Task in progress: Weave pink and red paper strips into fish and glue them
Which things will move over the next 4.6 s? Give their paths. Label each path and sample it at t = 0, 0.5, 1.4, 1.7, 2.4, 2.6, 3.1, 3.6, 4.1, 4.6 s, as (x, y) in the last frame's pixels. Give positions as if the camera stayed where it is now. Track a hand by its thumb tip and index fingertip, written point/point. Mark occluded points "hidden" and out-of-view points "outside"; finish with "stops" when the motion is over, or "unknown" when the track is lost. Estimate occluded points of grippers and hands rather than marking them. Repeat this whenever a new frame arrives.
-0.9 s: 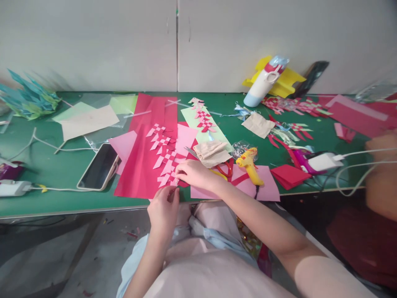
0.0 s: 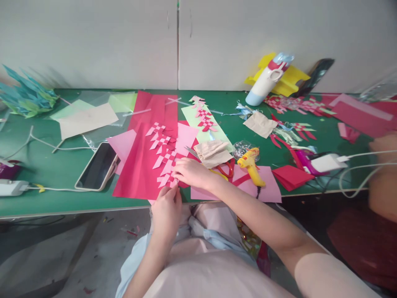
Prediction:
left hand: (176, 190)/(179, 186) (176, 191)/(180, 188) (176, 193)/(178, 189) (178, 195)/(177, 189) (184, 201)/(180, 207) (181, 194)/(177, 187) (182, 190)/(179, 188) (177, 191)/(178, 189) (176, 192)/(178, 191) (176, 194)/(177, 188)

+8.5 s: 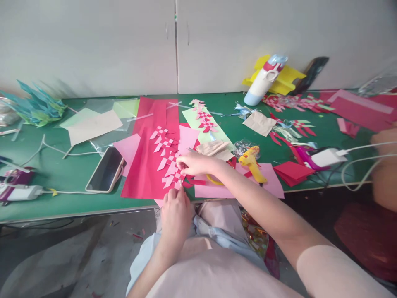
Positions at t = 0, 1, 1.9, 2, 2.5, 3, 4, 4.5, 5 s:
chain of pink and red woven paper fish: (171, 158) (171, 158) (171, 158) (171, 158) (171, 158) (171, 158) (175, 161) stops
left hand: (182, 195)/(183, 190) (164, 193)/(166, 189) (173, 185)/(179, 178) (173, 185)/(181, 178) (172, 183)/(181, 179) (172, 179)/(181, 178) (177, 193)/(188, 188) stops
right hand: (185, 171)/(182, 172) (179, 203)/(180, 191) (181, 198)/(182, 188) (181, 198)/(182, 188) (183, 196)/(182, 186) (184, 196)/(182, 187) (196, 208)/(191, 200) (199, 199)/(196, 190) (204, 206)/(207, 208)

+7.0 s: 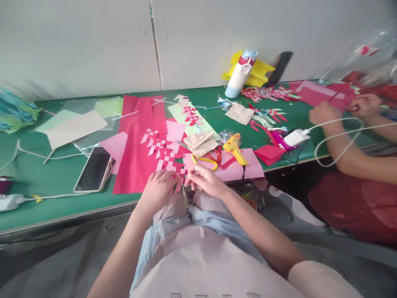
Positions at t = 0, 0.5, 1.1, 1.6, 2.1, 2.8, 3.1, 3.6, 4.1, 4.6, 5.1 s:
left hand: (172, 185)/(181, 183) (170, 184)/(181, 184) (169, 184)/(181, 184) (170, 182)/(181, 178) (164, 181)/(174, 176) (238, 199)/(232, 209) (243, 195)/(237, 206) (247, 189)/(241, 198) (207, 193)/(206, 195) (189, 213)/(197, 218) (187, 218)/(185, 230)
right hand: (187, 175)/(190, 178) (205, 193)/(204, 195) (224, 212)/(224, 220) (236, 202)/(233, 201) (230, 205)/(234, 208) (250, 186)/(248, 192) (233, 194)/(225, 190) (265, 180)/(246, 180) (224, 208)/(218, 212) (191, 214)/(189, 220) (180, 221)/(184, 219)

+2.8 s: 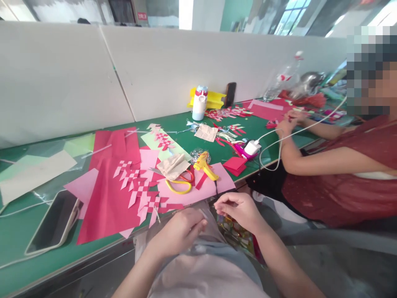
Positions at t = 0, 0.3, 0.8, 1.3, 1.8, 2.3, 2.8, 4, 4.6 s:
left hand: (204, 221)/(202, 233) (203, 217)/(202, 230) (209, 209)/(209, 219) (176, 221)/(178, 222) (159, 248)/(171, 252) (160, 254)/(161, 269) (156, 250)/(159, 251) (120, 164)/(118, 165) (126, 167)/(123, 166)
right hand: (214, 205)/(215, 210) (200, 217)/(194, 213) (218, 198)/(207, 201) (189, 235)/(188, 240) (160, 250)/(159, 257) (155, 260)/(159, 256) (162, 219)/(166, 217) (161, 215)/(154, 208) (161, 225)/(160, 211)

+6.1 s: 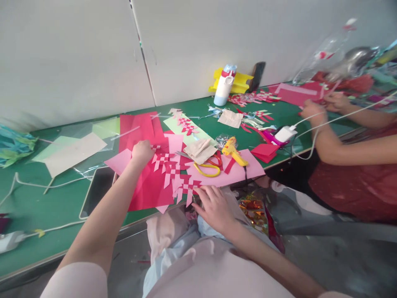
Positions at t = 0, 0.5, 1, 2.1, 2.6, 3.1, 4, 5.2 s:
chain of pink and red woven paper fish: (173, 171) (172, 171) (162, 162) (162, 149) (169, 155) (171, 153) stops
cream tassel with string loop: hidden hidden hidden (184, 190) (179, 190) (177, 181) (178, 176) (180, 176)
left hand: (154, 149)/(151, 149) (151, 150)/(146, 141) unknown
right hand: (195, 203)/(194, 191) (193, 199)/(190, 194) (194, 185)/(191, 185) (190, 165)/(191, 163) (191, 174)/(193, 172) (188, 165)/(198, 165) (190, 164)/(199, 164) (193, 169)/(197, 169)

